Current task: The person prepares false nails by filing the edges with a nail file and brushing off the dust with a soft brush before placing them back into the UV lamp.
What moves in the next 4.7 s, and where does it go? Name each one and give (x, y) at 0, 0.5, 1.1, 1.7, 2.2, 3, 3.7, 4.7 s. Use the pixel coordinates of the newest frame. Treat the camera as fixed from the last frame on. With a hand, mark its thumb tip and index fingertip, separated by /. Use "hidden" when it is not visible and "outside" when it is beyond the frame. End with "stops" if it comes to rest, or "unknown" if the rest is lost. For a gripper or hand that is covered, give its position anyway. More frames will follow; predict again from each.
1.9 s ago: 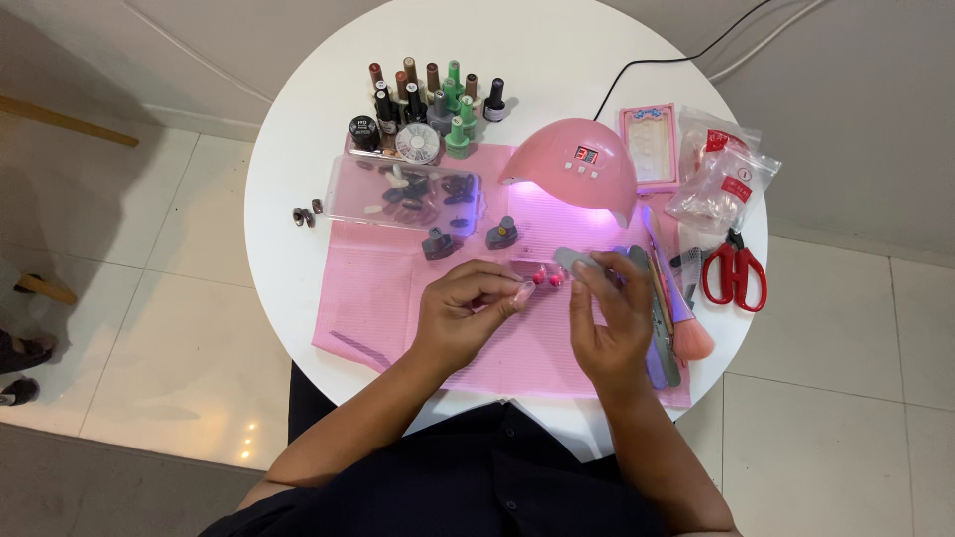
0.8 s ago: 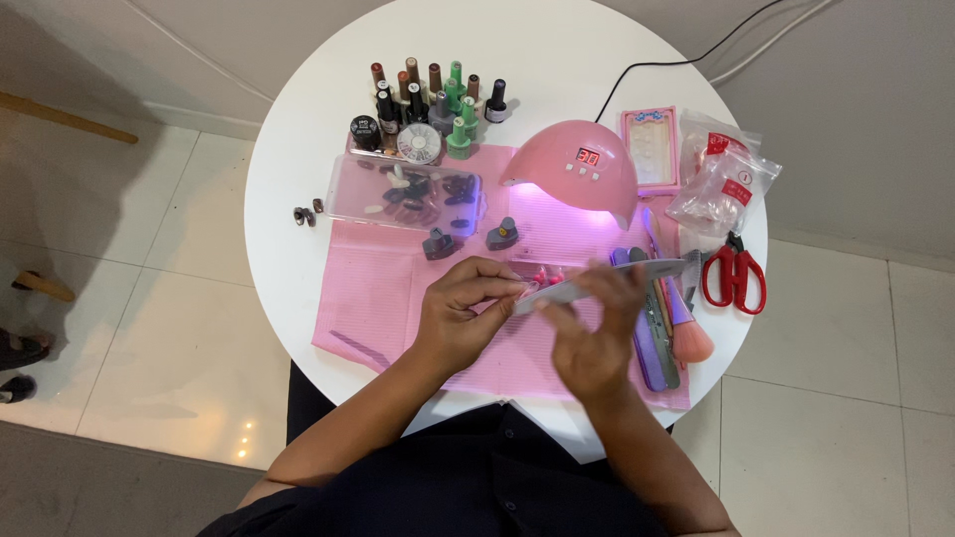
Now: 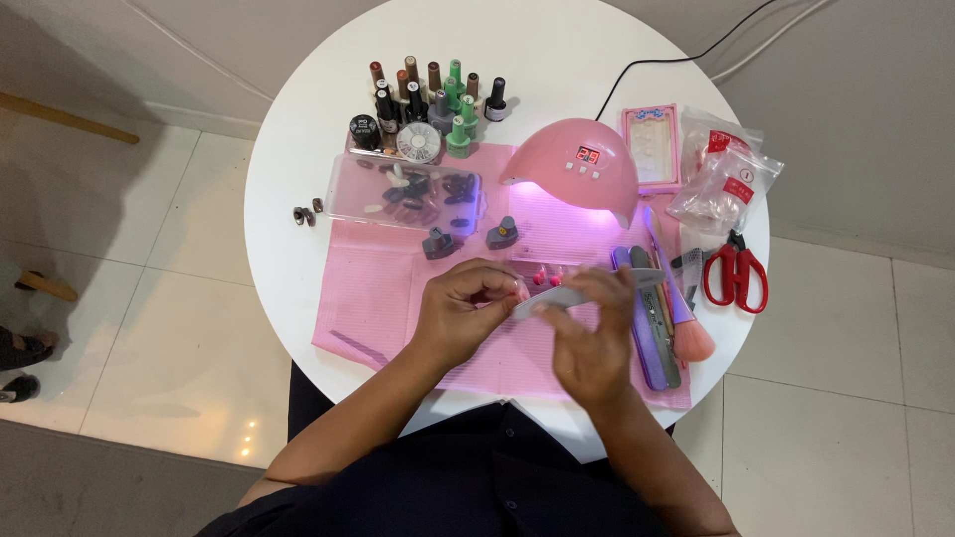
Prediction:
light grey nail file: (588, 291) (567, 294) (585, 277) (593, 287) (646, 278) (607, 254) stops
purple nail buffer: (640, 319) (640, 319) (640, 319) (640, 319) (640, 319) (637, 291) (630, 310) (624, 269)
right hand: (560, 303)/(539, 307) (547, 307)/(530, 311) (562, 292)/(547, 293) (557, 304)/(535, 305) (640, 259)/(656, 249) (620, 292)/(635, 282) (587, 307)/(594, 279) (573, 293)/(557, 292)

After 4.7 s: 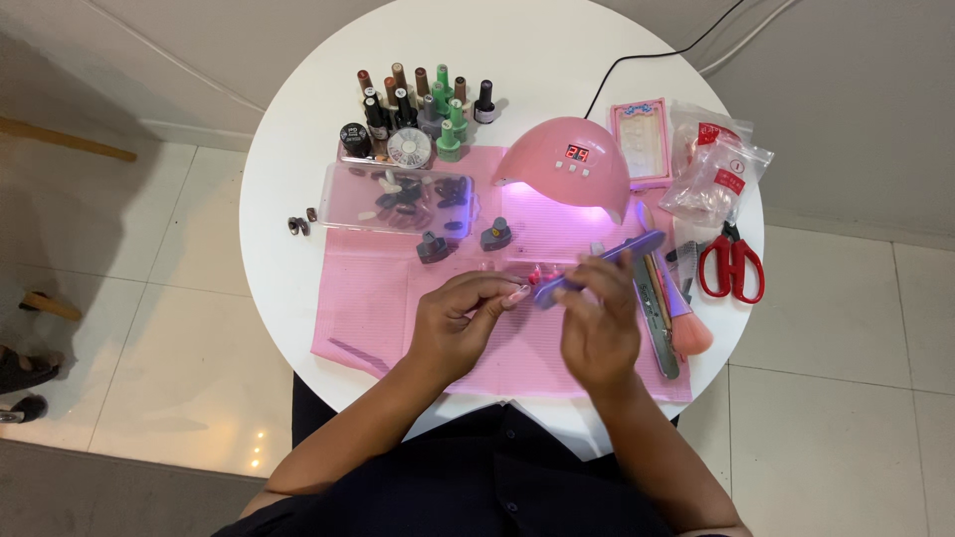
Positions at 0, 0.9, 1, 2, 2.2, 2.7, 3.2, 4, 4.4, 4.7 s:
purple nail buffer: (600, 268) (584, 276) (580, 280) (607, 260) (604, 259) (593, 266) (597, 263) (599, 271) (596, 291) (563, 306)
right hand: (564, 293)/(549, 292) (550, 296)/(525, 297) (543, 296)/(520, 296) (550, 289)/(534, 288) (547, 286)/(532, 284) (538, 293)/(524, 295) (546, 291)/(530, 288) (550, 292)/(541, 292) (559, 293)/(567, 285) (534, 309)/(536, 294)

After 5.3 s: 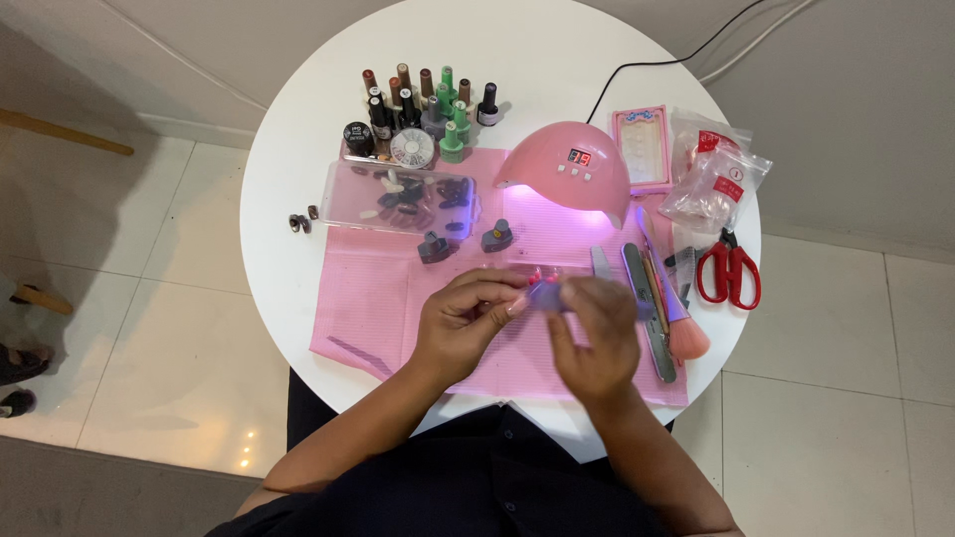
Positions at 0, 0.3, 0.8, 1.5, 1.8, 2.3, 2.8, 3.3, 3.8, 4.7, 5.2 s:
purple nail buffer: (592, 303) hidden hidden (605, 292) hidden hidden (642, 298) (614, 283) stops
grey-green nail buffer: (649, 313) (649, 313) (649, 313) (649, 313) (649, 313) (649, 313) (649, 313) (653, 279) (670, 296) (594, 305) (628, 290)
right hand: (547, 304)/(553, 291) (556, 293)/(554, 291) (570, 286)/(569, 293) (541, 312)/(532, 313) (567, 290)/(562, 287) (625, 261)/(632, 253) (605, 267)/(619, 262) (629, 289)/(642, 275) (645, 281)/(654, 255) (544, 314)/(525, 316) (577, 293)/(560, 292)

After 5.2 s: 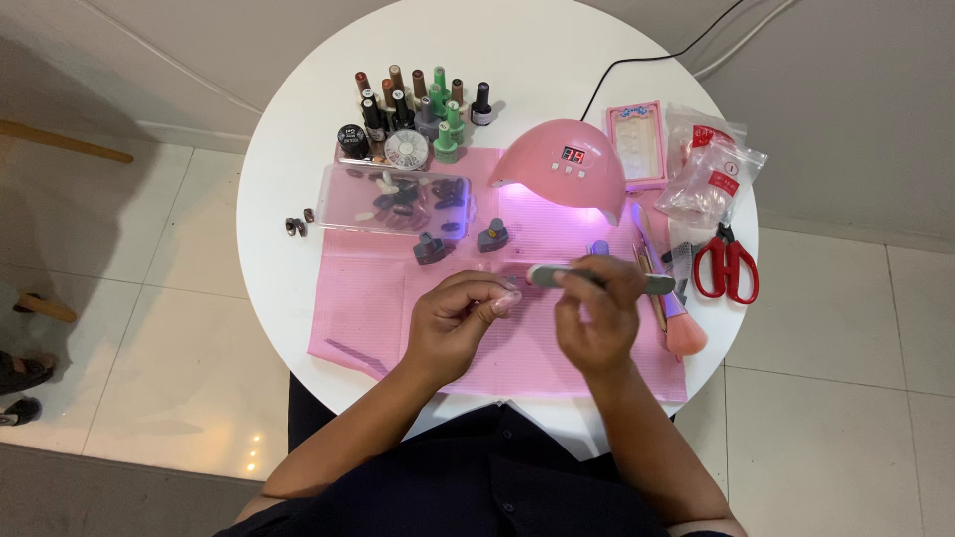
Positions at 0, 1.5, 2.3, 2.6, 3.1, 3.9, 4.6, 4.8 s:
grey-green nail buffer: (600, 280) (592, 321) (612, 313) (607, 314) (594, 327) (548, 327) (609, 285) (572, 306)
right hand: (572, 289)/(555, 288) (527, 330)/(528, 318) (539, 305)/(540, 299) (538, 306)/(540, 296) (527, 334)/(531, 323) (515, 314)/(512, 309) (566, 286)/(550, 282) (527, 315)/(511, 320)

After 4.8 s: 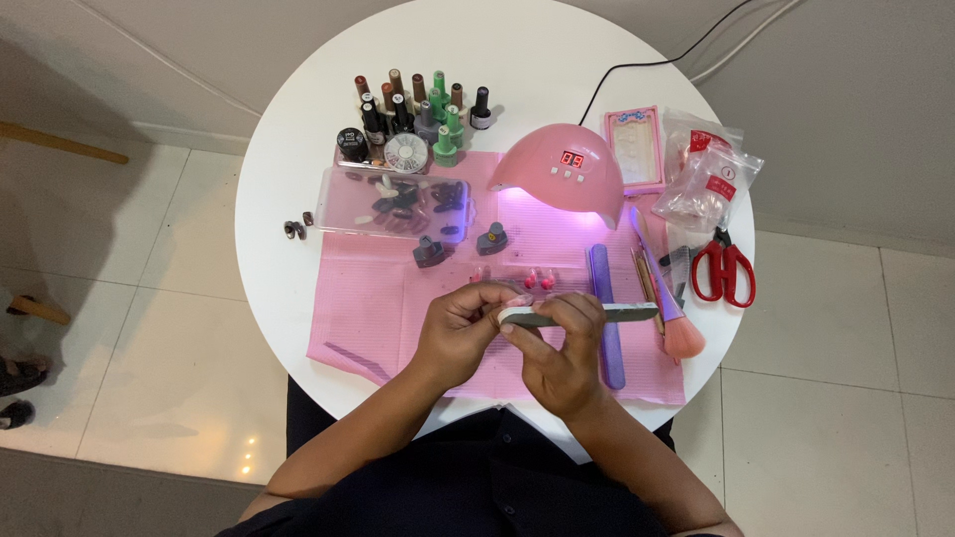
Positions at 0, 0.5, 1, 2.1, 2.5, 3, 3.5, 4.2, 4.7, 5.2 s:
grey-green nail buffer: (579, 315) (573, 311) (589, 316) (609, 289) (596, 291) (646, 277) (633, 291) (621, 310) stops
pink dusting brush: (661, 292) (661, 292) (661, 292) (661, 292) (661, 292) (661, 292) (661, 292) (671, 269) (586, 325) (584, 335)
pale pink false nail on clear holder: (516, 301) (515, 298) (516, 299) (511, 297) (510, 298) (500, 302) (502, 291) (503, 286) (502, 291) (501, 295)
left hand: (517, 302)/(519, 300) (513, 300)/(513, 295) (512, 299)/(515, 296) (505, 294)/(508, 294) (505, 299)/(508, 297) (506, 301)/(504, 295) (503, 295)/(501, 291) (504, 291)/(502, 284) (492, 288)/(497, 287) (496, 293)/(501, 290)
right hand: (527, 319)/(511, 324) (523, 322)/(510, 321) (523, 324)/(509, 327) (555, 287)/(541, 285) (547, 290)/(534, 290) (627, 254)/(630, 238) (619, 263)/(626, 257) (664, 263)/(670, 264) (550, 311)/(548, 298) (551, 320)/(548, 311)

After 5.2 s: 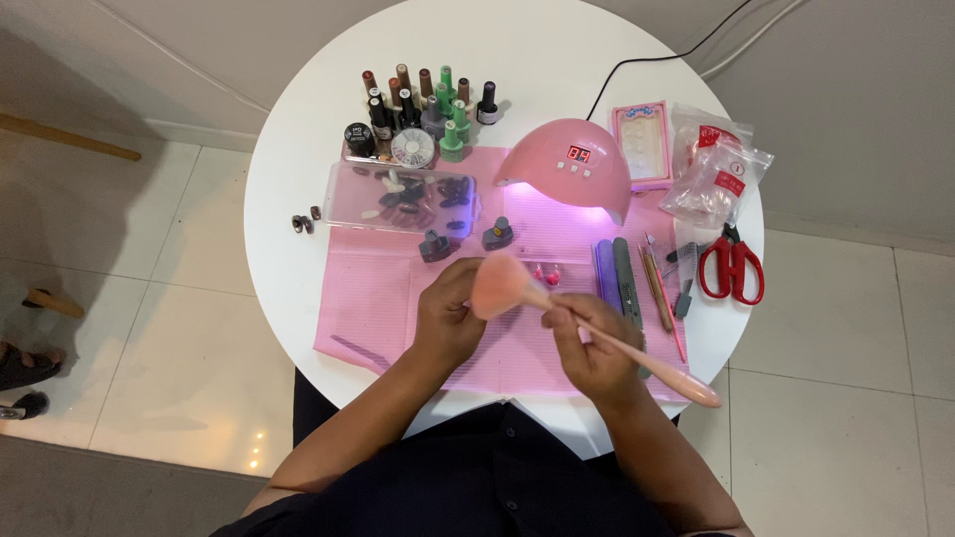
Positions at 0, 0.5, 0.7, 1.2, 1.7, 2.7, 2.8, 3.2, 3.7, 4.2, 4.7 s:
pink dusting brush: (589, 327) (771, 285) (718, 272) (674, 279) (666, 281) (662, 294) stops
pale pink false nail on clear holder: (507, 288) (506, 293) (502, 289) (470, 257) (467, 258) (466, 235) (467, 235) (465, 245) (476, 250) (493, 262) (526, 290)
grey polish cap with brush: (503, 224) (503, 224) (503, 224) (503, 224) (503, 224) (505, 216) (508, 213) (527, 210) (529, 209) (576, 231) (599, 286)
left hand: (502, 286)/(507, 283) (508, 294)/(506, 289) (503, 290)/(501, 285) (472, 260)/(470, 254) (468, 258)/(466, 255) (464, 236)/(468, 234) (465, 237)/(467, 235) (465, 244)/(464, 242) (479, 249)/(477, 249) (493, 261)/(493, 255) (521, 287)/(528, 280)
right hand: (557, 314)/(553, 305) (745, 277)/(734, 272) (729, 271)/(731, 266) (665, 279)/(674, 272) (663, 275)/(668, 270) (493, 229)/(502, 218) (499, 227)/(505, 215) (515, 222)/(522, 210) (512, 225)/(519, 216) (572, 240)/(578, 210) (593, 299)/(626, 266)

